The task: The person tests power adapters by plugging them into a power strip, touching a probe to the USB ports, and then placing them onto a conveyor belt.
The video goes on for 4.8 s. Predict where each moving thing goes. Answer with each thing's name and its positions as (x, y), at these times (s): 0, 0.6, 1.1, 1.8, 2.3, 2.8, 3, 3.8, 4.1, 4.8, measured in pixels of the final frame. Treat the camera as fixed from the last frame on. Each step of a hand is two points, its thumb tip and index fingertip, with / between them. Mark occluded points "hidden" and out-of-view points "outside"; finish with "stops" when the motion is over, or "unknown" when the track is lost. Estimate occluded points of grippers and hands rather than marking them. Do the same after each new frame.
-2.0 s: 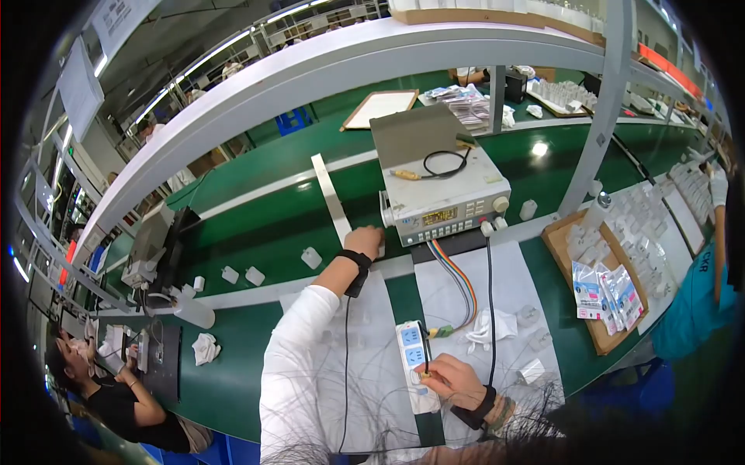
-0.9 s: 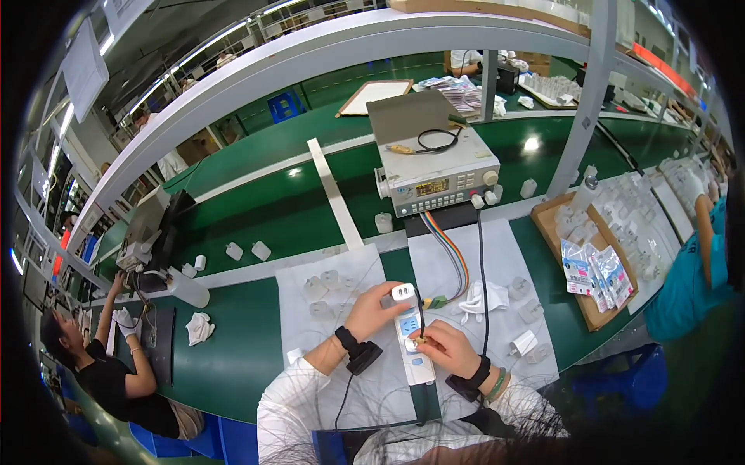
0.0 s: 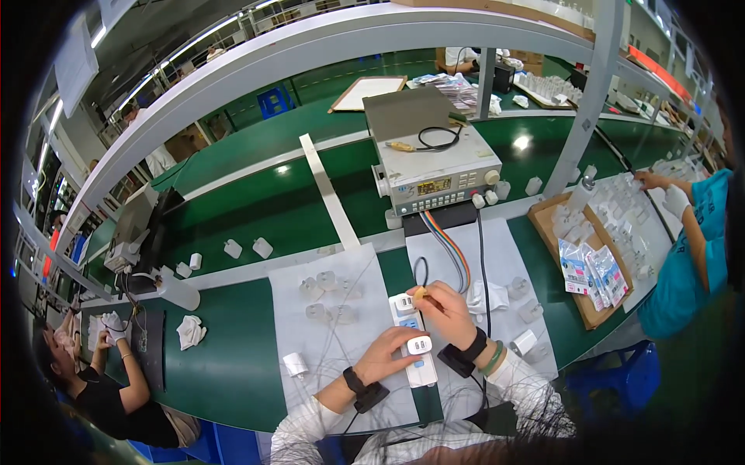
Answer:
yellow-tipped test probe with black cable: (419, 294) (406, 298) (410, 304) (402, 295) (402, 299) (428, 342) (422, 345) (424, 350) (422, 349) (420, 343)
white USB power adapter: (419, 345) (364, 222) (387, 217) (387, 217) (387, 217) (387, 217) (387, 217) hidden hidden hidden
white USB power adapter: (404, 303) (404, 303) (404, 303) (404, 303) (399, 304) (405, 300) (386, 289) (381, 214) stops
white USB power adapter: (262, 248) (262, 248) (330, 291) (411, 334) (415, 347) stops
white USB power adapter: (233, 249) (233, 249) (233, 249) (233, 249) (233, 249) (233, 249) (233, 249) (285, 234) (297, 231) (408, 301)
left hand: (418, 359)/(423, 334) (361, 237)/(362, 220) (290, 239)/(288, 240) (405, 353)/(403, 330) (397, 326)/(392, 304) (406, 317)/(404, 295) (395, 304)/(390, 280) (280, 232)/(278, 232) (297, 241)/(294, 227) (401, 318)/(398, 291)
right hand: (419, 308)/(414, 299) (405, 307)/(401, 294) (409, 312)/(405, 298) (403, 305)/(400, 291) (403, 306)/(403, 291) (428, 348)/(423, 338) (424, 351)/(419, 339) (420, 356)/(414, 344) (420, 357)/(413, 341) (419, 352)/(413, 337)

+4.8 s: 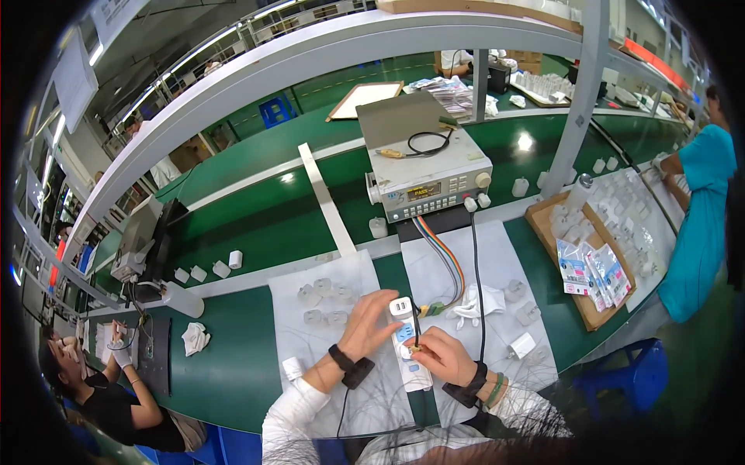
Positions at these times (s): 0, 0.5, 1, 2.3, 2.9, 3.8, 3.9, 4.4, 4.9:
yellow-tipped test probe with black cable: (416, 348) (416, 349) (410, 299) (399, 301) (402, 301) (419, 347) (420, 347) (415, 355) (416, 347)
white USB power adapter: (409, 351) (407, 352) (410, 349) (375, 224) (375, 224) (375, 224) (375, 224) hidden hidden
white USB power adapter: (400, 307) (395, 308) (395, 308) (395, 308) (395, 308) (394, 301) (368, 261) (369, 227) (376, 226)
white USB power adapter: (345, 294) (345, 294) (345, 294) (360, 288) (411, 351) stops
white USB power adapter: (324, 287) (324, 287) (324, 287) (324, 287) (324, 287) (324, 287) (324, 287) (342, 274) (358, 263)
left hand: (397, 323)/(394, 296) (415, 362)/(415, 342) (418, 362)/(422, 341) (363, 307)/(364, 290) (408, 359)/(411, 338) (399, 314)/(394, 291) (380, 277)/(373, 248) (364, 243)/(359, 233) (352, 280)/(353, 264)
right hand: (414, 356)/(409, 342) (417, 354)/(411, 343) (412, 306)/(407, 298) (402, 310)/(396, 299) (402, 308)/(398, 294) (419, 353)/(416, 344) (418, 354)/(414, 344) (414, 361)/(411, 349) (416, 356)/(413, 342)

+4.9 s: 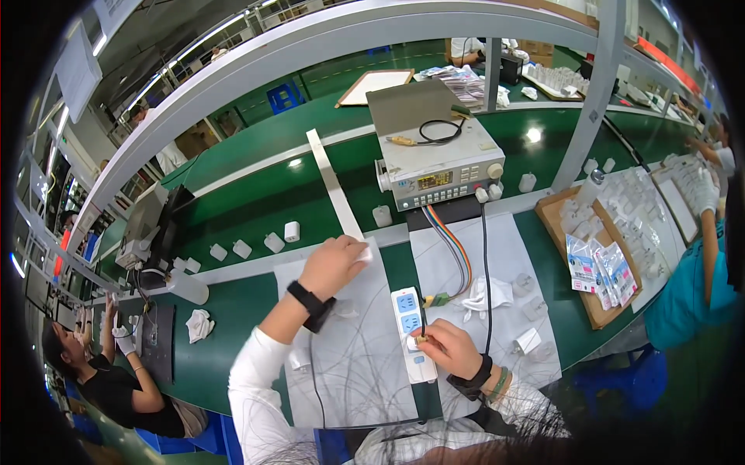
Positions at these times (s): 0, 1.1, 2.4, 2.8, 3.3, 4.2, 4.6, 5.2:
yellow-tipped test probe with black cable: (420, 339) (437, 317) (409, 301) (405, 298) (405, 294) (422, 310) (429, 332) (421, 339)
white USB power adapter: (413, 343) (418, 341) (337, 282) stops
white USB power adapter: (364, 252) (401, 299) (401, 299) (401, 299) (401, 299) (405, 298) (401, 298) (356, 222)
white USB power adapter: (291, 231) (291, 231) hidden (319, 209) (415, 340) (407, 348) stops
left hand: (357, 269)/(359, 254) (421, 353)/(422, 331) (323, 228)/(321, 228) (313, 220)/(314, 203) (404, 357)/(416, 329) (409, 313)/(408, 291) (416, 309)/(413, 289) (383, 229)/(379, 200)
right hand: (420, 348)/(418, 335) (429, 328)/(425, 316) (407, 307)/(408, 295) (408, 305)/(403, 294) (404, 303)/(406, 290) (418, 317)/(417, 307) (415, 337)/(432, 335) (409, 336)/(428, 343)

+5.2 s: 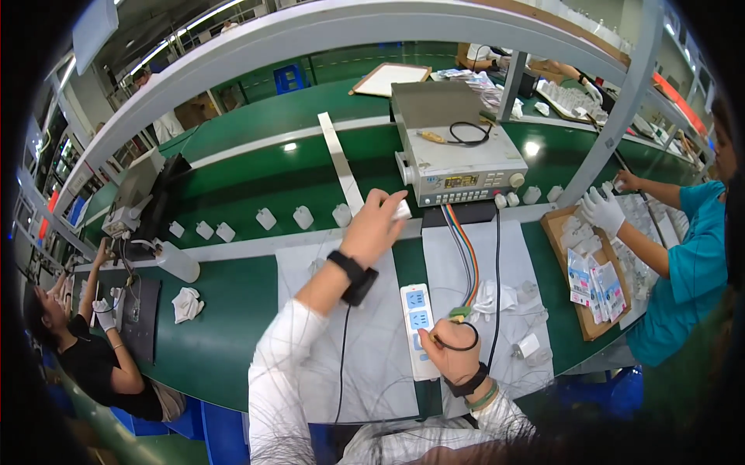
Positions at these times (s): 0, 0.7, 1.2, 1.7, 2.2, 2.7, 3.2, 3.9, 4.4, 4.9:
yellow-tipped test probe with black cable: (432, 335) (420, 340) (427, 338) (426, 340) (428, 337) (424, 340) (418, 339) (426, 340) (460, 280) (432, 282)
white USB power adapter: (400, 210) (423, 201) (423, 201) (423, 201) hidden hidden hidden hidden hidden hidden
white USB power adapter: (342, 215) (316, 259) (303, 282) stops
white USB power adapter: (303, 217) (303, 217) (303, 217) (309, 222) (288, 265) stops
white USB power adapter: (265, 219) (265, 219) (265, 219) (284, 215) (298, 213) (308, 200) (424, 286) (420, 295) stops
left hand: (404, 221)/(403, 192) (330, 214)/(331, 212) (298, 278)/(302, 263) (301, 226)/(308, 212) (291, 232)/(297, 222) (298, 215)/(295, 203) (411, 301)/(407, 281) (416, 350)/(422, 327) (427, 351)/(432, 330) (426, 352)/(432, 329)
right hand: (421, 331)/(438, 339) (410, 337)/(427, 342) (413, 337)/(423, 335) (412, 341)/(421, 339) (415, 340)/(420, 331) (416, 347)/(420, 339) (412, 344)/(416, 334) (422, 341)/(421, 332) (448, 288)/(440, 283) (428, 289)/(429, 282)

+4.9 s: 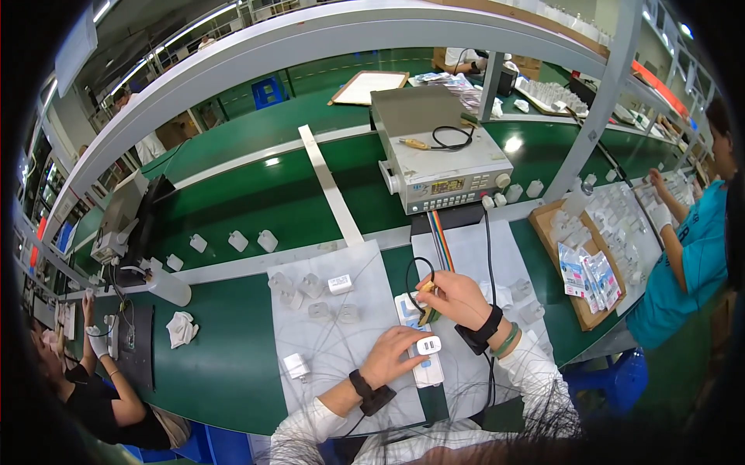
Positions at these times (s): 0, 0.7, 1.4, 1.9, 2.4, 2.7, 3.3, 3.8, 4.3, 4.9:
yellow-tipped test probe with black cable: (426, 288) (444, 287) (424, 291) (414, 300) (408, 302) (413, 295) (412, 296) (420, 296) (438, 338) (424, 349)
white USB power adapter: (428, 345) (430, 345) (413, 330) (390, 217) (414, 216) (414, 216) (414, 216) (414, 216) (414, 216) hidden
white USB power adapter: (413, 302) (413, 302) (413, 302) (413, 302) (413, 302) (413, 302) (413, 302) (414, 302) (416, 301) (371, 216)
white USB power adapter: (267, 241) (267, 241) (267, 241) (267, 241) (340, 266) (380, 278) (436, 347) (428, 347) stops
left hand: (426, 358)/(429, 334) (427, 359)/(431, 335) (419, 351)/(422, 327) (366, 224)/(367, 213) (288, 239)/(289, 221) (361, 300)/(360, 270) (413, 357)/(420, 325) (410, 313)/(407, 290) (413, 314)/(411, 293) (360, 217)/(365, 206)
right hand: (422, 296)/(423, 288) (443, 291)/(438, 290) (417, 301)/(418, 292) (410, 307)/(411, 296) (405, 311)/(407, 300) (411, 306)/(413, 294) (411, 303)/(412, 291) (418, 300)/(418, 294) (435, 346)/(432, 339) (419, 357)/(416, 345)

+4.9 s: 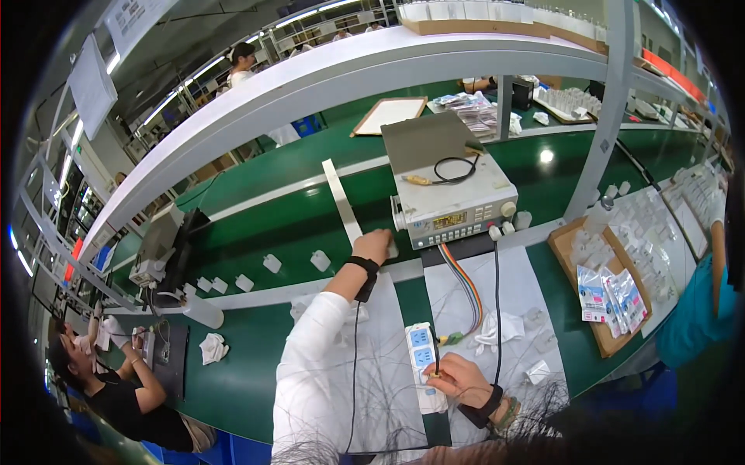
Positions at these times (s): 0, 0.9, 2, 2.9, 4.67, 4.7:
yellow-tipped test probe with black cable: (434, 375) (439, 371) (453, 350) (428, 329) (449, 341) (448, 348)
white USB power adapter: (391, 248) (416, 247) (416, 247) hidden hidden hidden
white USB power adapter: (426, 378) (426, 378) (436, 371) (396, 251) (420, 249) (420, 249)
white USB power adapter: (320, 260) (403, 306) (423, 332) (423, 332) (428, 328) (428, 327)
left hand: (385, 246)/(390, 236) (405, 318)/(401, 296) (433, 380)/(436, 359) (396, 251)/(397, 236) (429, 342)/(425, 321) (429, 342)/(426, 321)
right hand: (429, 382)/(427, 370) (434, 380)/(432, 367) (440, 356)/(437, 348) (427, 334)/(426, 324) (440, 348)/(438, 340) (443, 354)/(440, 347)

